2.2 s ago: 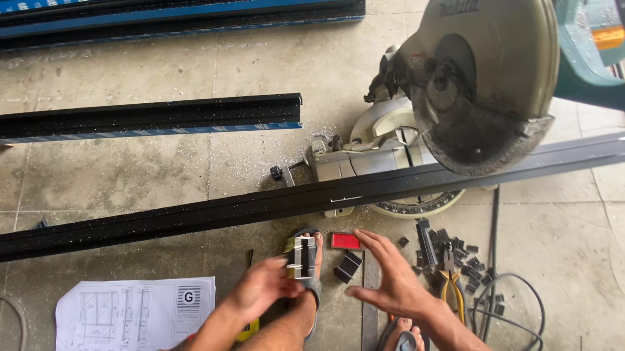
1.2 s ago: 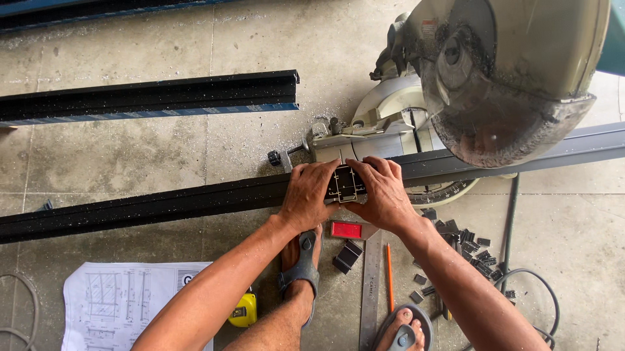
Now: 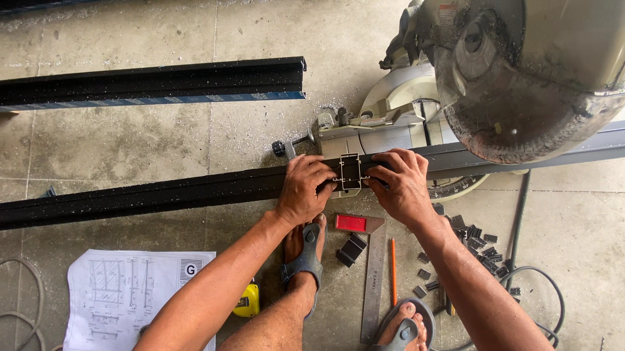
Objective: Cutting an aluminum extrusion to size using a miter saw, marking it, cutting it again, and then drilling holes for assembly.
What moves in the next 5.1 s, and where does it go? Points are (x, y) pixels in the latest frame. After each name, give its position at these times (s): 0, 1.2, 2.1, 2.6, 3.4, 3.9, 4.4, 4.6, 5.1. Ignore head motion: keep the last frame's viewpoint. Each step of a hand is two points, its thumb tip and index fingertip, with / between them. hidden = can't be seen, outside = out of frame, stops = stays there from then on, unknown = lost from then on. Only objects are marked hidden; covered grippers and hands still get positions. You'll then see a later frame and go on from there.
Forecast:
short hollow aluminum profile offcut: (351, 173) (353, 173) (351, 174) (351, 174) (352, 173) (374, 206) (372, 304) stops
long black aluminum extrusion: (278, 182) (278, 182) (278, 182) (278, 182) (278, 182) (297, 182) (333, 155) (347, 151) (345, 153)
Makita miter saw with teal handle: (508, 66) (508, 66) (508, 66) (508, 66) (508, 66) (508, 66) (508, 66) (508, 66) (530, 44)
left hand: (335, 184)/(334, 178) (338, 183)/(342, 179) (334, 183)/(335, 180) (328, 185)/(336, 171) (317, 188)/(336, 169) (306, 200)/(292, 155) (314, 179)/(303, 134) (330, 174)/(318, 124) (334, 174)/(318, 131)
right hand: (368, 180)/(369, 176) (368, 182)/(367, 177) (370, 183)/(368, 178) (370, 182)/(369, 178) (369, 183)/(368, 177) (389, 222)/(383, 219) (507, 250)/(525, 230) outside outside

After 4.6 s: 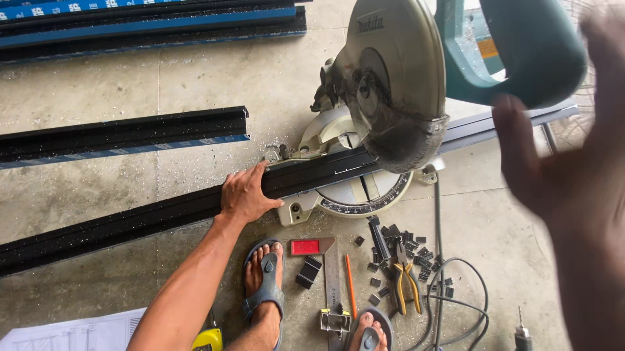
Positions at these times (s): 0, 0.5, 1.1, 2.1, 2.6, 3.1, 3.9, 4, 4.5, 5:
Makita miter saw with teal handle: (395, 93) (401, 93) (393, 126) stops
right hand: (507, 101)/(592, 26) (483, 66)/outside (466, 162)/(513, 94) (460, 171)/(508, 112) (461, 174)/(508, 114) (461, 173)/(508, 115) (462, 172)/(509, 113) (462, 172)/(509, 113) (461, 174)/(509, 115) (462, 171)/(509, 107)

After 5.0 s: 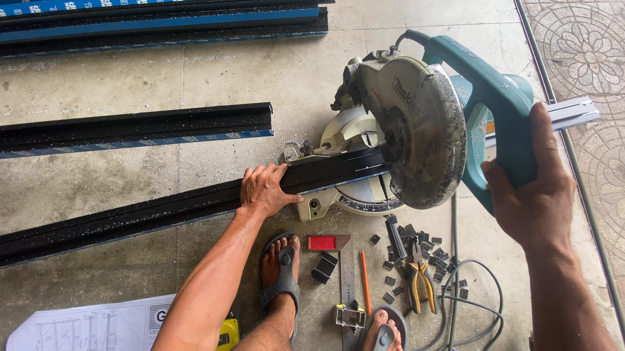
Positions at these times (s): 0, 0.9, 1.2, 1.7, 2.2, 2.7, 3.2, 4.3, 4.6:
right hand: (490, 167)/(541, 106) (489, 170)/(539, 114) (487, 171)/(538, 115) (490, 168)/(542, 107) (488, 170)/(540, 113) (488, 172)/(539, 115) (486, 173)/(538, 119) (480, 181)/(532, 134) (480, 181)/(531, 136)

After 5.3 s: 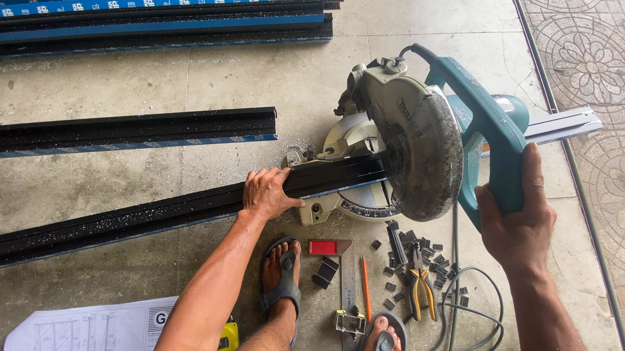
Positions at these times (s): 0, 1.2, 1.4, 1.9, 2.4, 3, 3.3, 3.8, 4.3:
left hand: (305, 204)/(290, 172) (307, 206)/(284, 159) (308, 206)/(286, 157) (308, 206)/(286, 157) (304, 206)/(282, 158) (294, 214)/(273, 163) (267, 216)/(251, 178) stops
right hand: (483, 190)/(535, 146) (482, 191)/(535, 147) (483, 192)/(535, 147) (482, 190)/(535, 147) (482, 191)/(534, 147) (488, 183)/(542, 133) (486, 186)/(539, 138) (483, 190)/(535, 146) (482, 191)/(534, 148)

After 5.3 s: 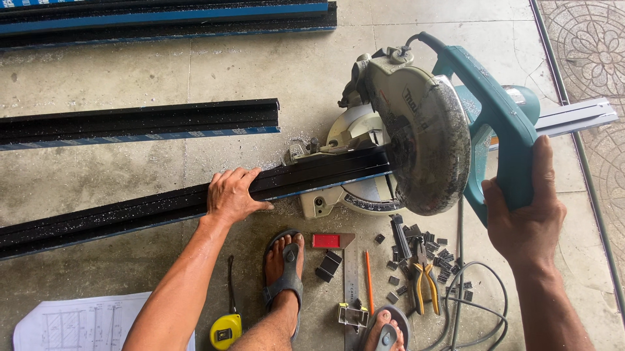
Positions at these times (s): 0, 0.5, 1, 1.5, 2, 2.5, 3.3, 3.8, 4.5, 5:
long black aluminum extrusion: (313, 175) (315, 174) (317, 174) (320, 173) (322, 173) (326, 171) (330, 171) (332, 170) (331, 171) (298, 194)
Makita miter saw with teal handle: (425, 135) (424, 134) (425, 135) (425, 134) (425, 134) (424, 134) (425, 135) (425, 135) (431, 126) (428, 117)
left hand: (274, 210)/(259, 170) (275, 209)/(260, 170) (277, 209)/(263, 169) (281, 207)/(266, 168) (285, 207)/(270, 167) (290, 206)/(273, 166) (293, 204)/(279, 165) (296, 204)/(282, 165) (296, 205)/(280, 166) (251, 226)/(235, 187)
right hand: (490, 185)/(547, 140) (489, 184)/(546, 139) (490, 185)/(546, 139) (490, 184)/(546, 139) (490, 184)/(546, 139) (491, 183)/(546, 138) (490, 184)/(547, 138) (490, 185)/(546, 138) (507, 159)/(565, 93) (531, 74)/(562, 91)

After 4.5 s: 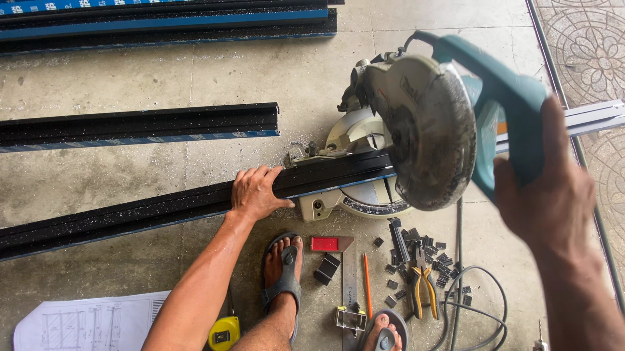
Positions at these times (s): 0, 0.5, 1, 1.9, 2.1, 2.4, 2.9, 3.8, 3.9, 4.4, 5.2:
short hollow aluminum profile offcut: (352, 320) (352, 320) (352, 320) (353, 214) (346, 203) (340, 194) (332, 185) stops
long black aluminum extrusion: (329, 174) (297, 196) (279, 193) stops
left hand: (295, 207)/(279, 169) (250, 228)/(235, 189) (233, 236)/(213, 196) (355, 257)/(341, 203) (351, 236)/(334, 190) (339, 220)/(329, 179) (333, 209)/(323, 171) (337, 208)/(320, 168) (329, 207)/(315, 172) (316, 199)/(312, 197) (316, 199)/(311, 197)
right hand: (501, 161)/(557, 96) (525, 78)/(557, 95) unknown

